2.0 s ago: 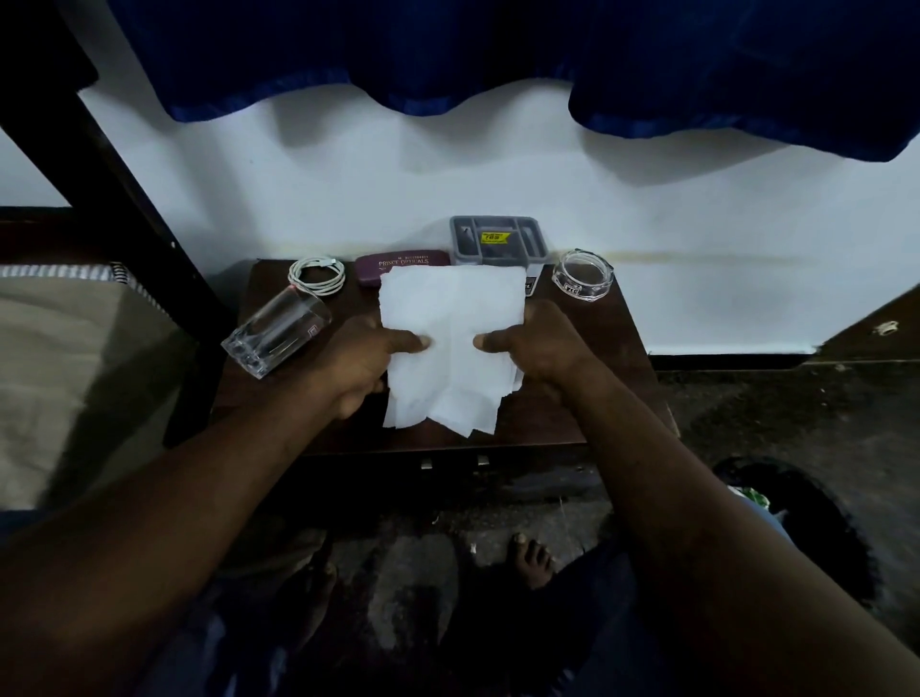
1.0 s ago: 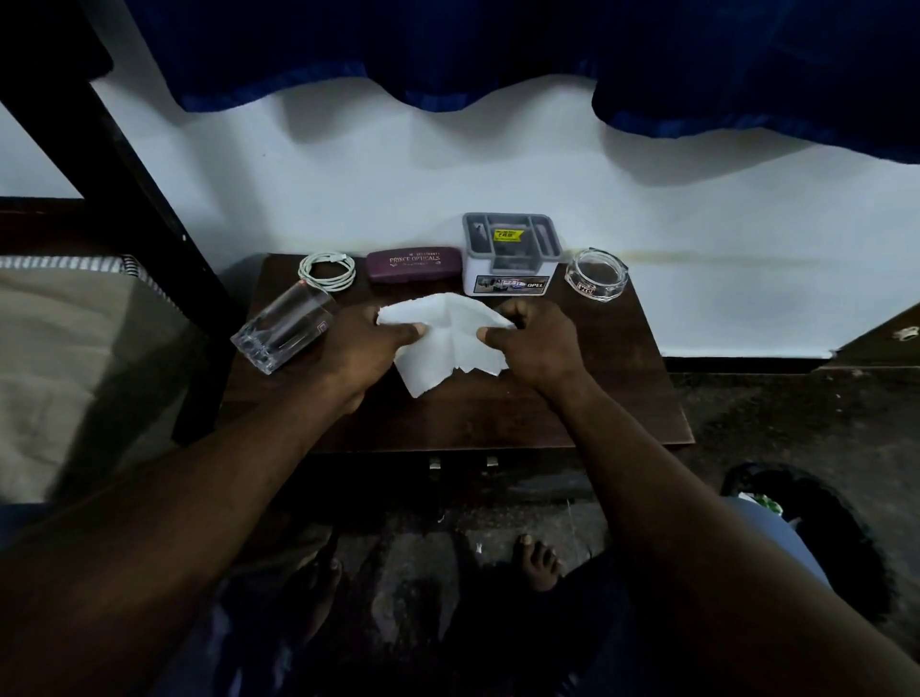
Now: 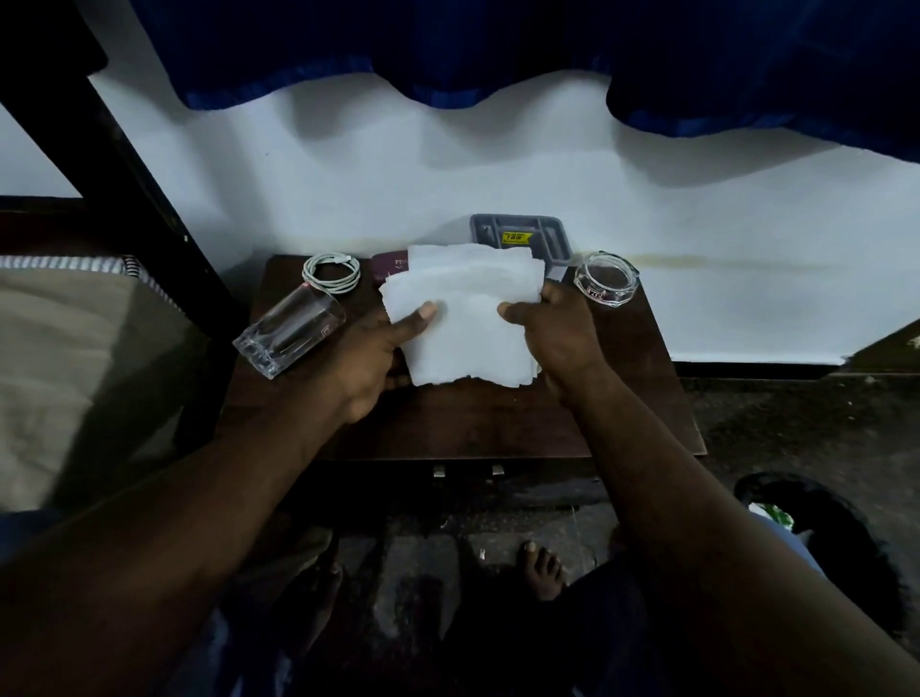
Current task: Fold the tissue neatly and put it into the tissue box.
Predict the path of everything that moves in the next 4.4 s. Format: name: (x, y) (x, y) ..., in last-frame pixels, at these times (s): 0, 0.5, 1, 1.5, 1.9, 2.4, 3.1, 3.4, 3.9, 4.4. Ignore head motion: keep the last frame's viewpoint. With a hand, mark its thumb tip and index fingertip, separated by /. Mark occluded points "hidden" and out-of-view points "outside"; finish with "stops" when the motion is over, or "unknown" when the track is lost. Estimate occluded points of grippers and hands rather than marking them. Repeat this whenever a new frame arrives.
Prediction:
left hand: (437, 311)/(439, 303) (447, 313)/(437, 281) (447, 316)/(431, 289) (455, 311)/(433, 298) (460, 331)/(442, 309) (456, 296)/(452, 286) (446, 293)/(438, 280) (452, 325)/(445, 300) (447, 315)/(441, 296) (451, 324)/(438, 311)
right hand: (502, 313)/(503, 300) (490, 301)/(504, 279) (476, 305)/(489, 289) (478, 299)/(484, 286) (479, 319)/(486, 301) (507, 265)/(500, 270) (478, 301)/(487, 292) (465, 329)/(479, 314) (473, 318)/(489, 303) (478, 320)/(493, 319)

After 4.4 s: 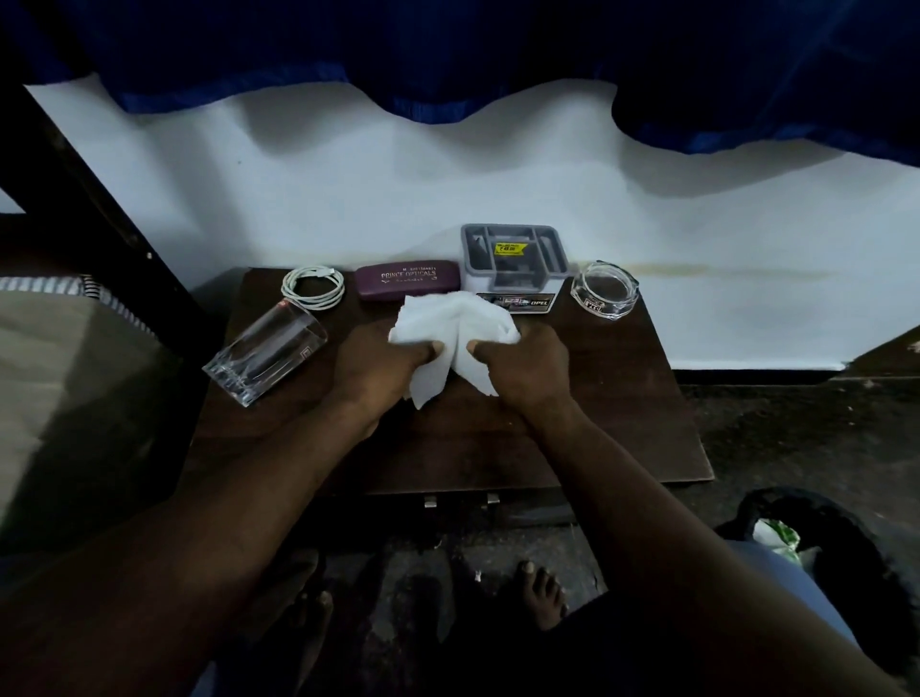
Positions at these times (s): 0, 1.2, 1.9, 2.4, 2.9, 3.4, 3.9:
white tissue stack: (453, 339) (475, 321) (465, 346) (455, 356) stops
left hand: (442, 346)/(427, 331) (450, 307)/(458, 297) (451, 313)/(457, 299) (448, 335)/(447, 321) (455, 342)/(449, 325) (452, 342)/(446, 325) (443, 325)/(438, 312)
right hand: (471, 340)/(487, 338) (491, 334)/(495, 323) (481, 327)/(481, 303) (475, 343)/(484, 337) (480, 344)/(495, 342) (485, 345)/(499, 344) (482, 335)/(483, 330)

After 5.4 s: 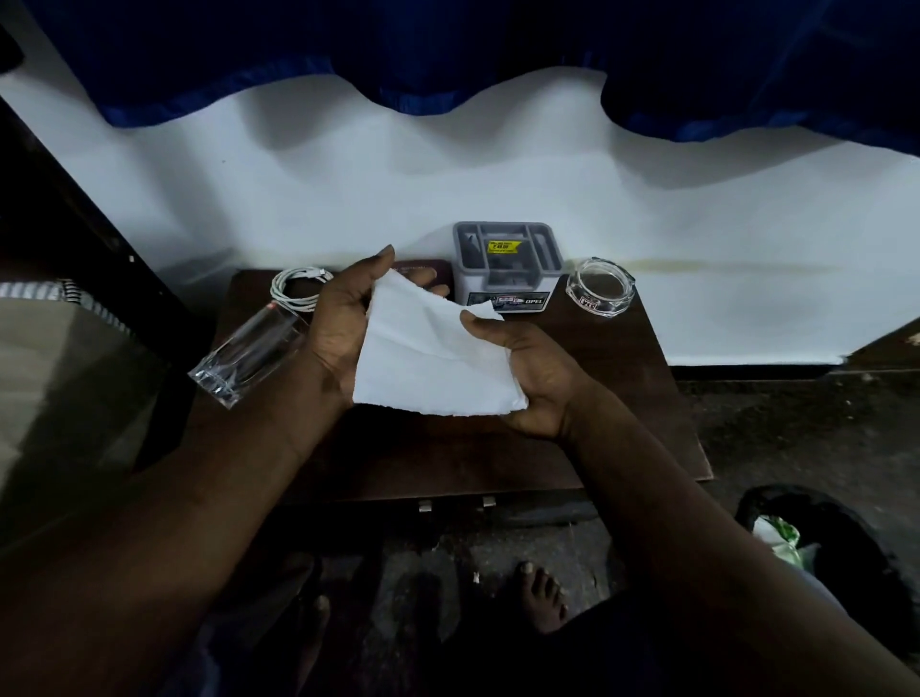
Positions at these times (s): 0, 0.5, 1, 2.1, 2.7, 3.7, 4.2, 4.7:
white tissue stack: (431, 354) (444, 358) (442, 352) (459, 314) (456, 288) (424, 282) (471, 297) (488, 281)
left hand: (396, 253)/(437, 281) (401, 254)/(445, 289) (411, 271)/(448, 292) (441, 326)/(443, 309) (390, 239)/(436, 277) (424, 251)/(424, 263) (468, 262)/(489, 268) (476, 268)/(479, 269)
right hand: (457, 322)/(436, 323) (475, 329)/(463, 335) (459, 335)/(450, 334) (484, 336)/(480, 302) (516, 317)/(498, 293) (480, 324)/(453, 305) (474, 297)/(485, 274) (503, 301)/(509, 287)

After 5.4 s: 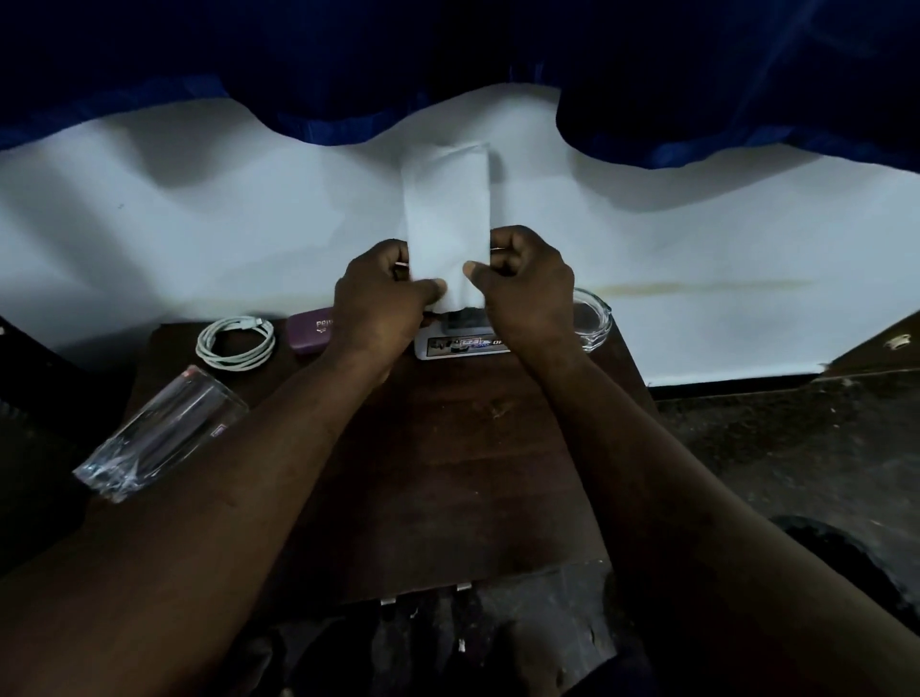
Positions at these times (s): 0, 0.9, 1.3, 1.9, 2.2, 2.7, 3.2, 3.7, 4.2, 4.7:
white tissue stack: (447, 230) (467, 199) (473, 214) (474, 218) (476, 224) (471, 224) (468, 232) (465, 233) stops
left hand: (441, 283)/(433, 267) (459, 233)/(443, 240) (450, 251)/(434, 248) (442, 252)/(436, 248) (456, 232)/(433, 254) (458, 251)/(446, 257) (448, 248)/(432, 259) (445, 238)/(428, 248) (444, 246)/(425, 258) (447, 242)/(424, 259)
right hand: (468, 262)/(481, 244) (489, 233)/(505, 231) (481, 257)/(504, 255) (487, 232)/(507, 240) (485, 248)/(500, 244) (489, 233)/(507, 238) (486, 240)/(503, 247) (487, 245)/(502, 248) (481, 256)/(497, 250) (487, 252)/(493, 250)

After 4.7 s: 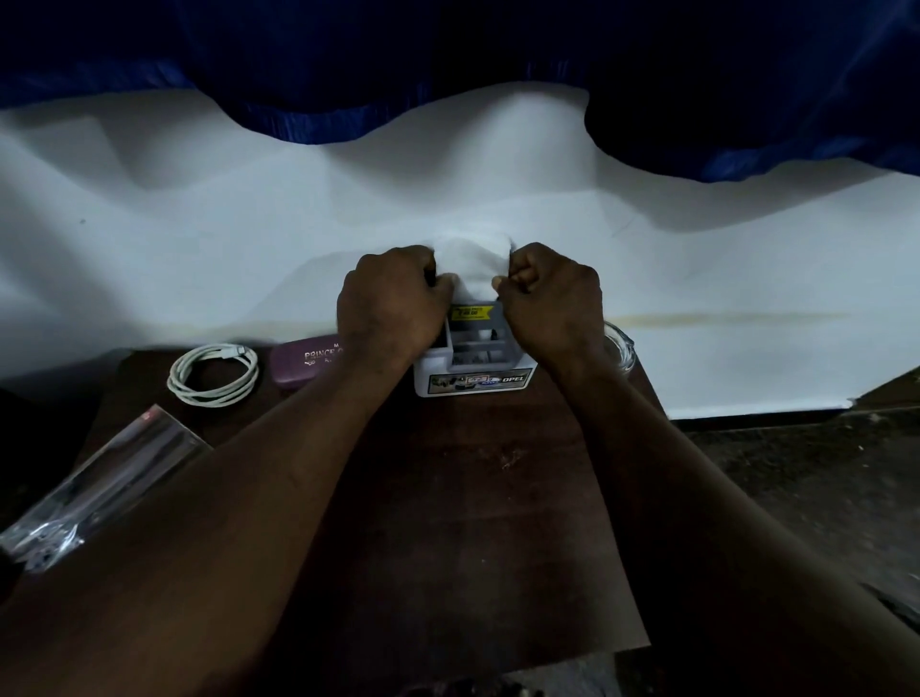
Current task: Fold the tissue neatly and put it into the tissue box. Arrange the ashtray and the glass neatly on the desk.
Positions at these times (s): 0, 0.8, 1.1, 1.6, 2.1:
clear glass ashtray: (617, 346) (601, 349) (599, 347) (636, 350) (602, 361)
left hand: (454, 267)/(428, 285) (572, 341)/(561, 337) (578, 372)/(569, 371) (598, 386)/(602, 355) (571, 404)/(573, 386)
right hand: (498, 278)/(505, 276) (567, 376)/(600, 338) (567, 353)/(597, 323) (660, 329)/(596, 331) (635, 328)/(617, 363)

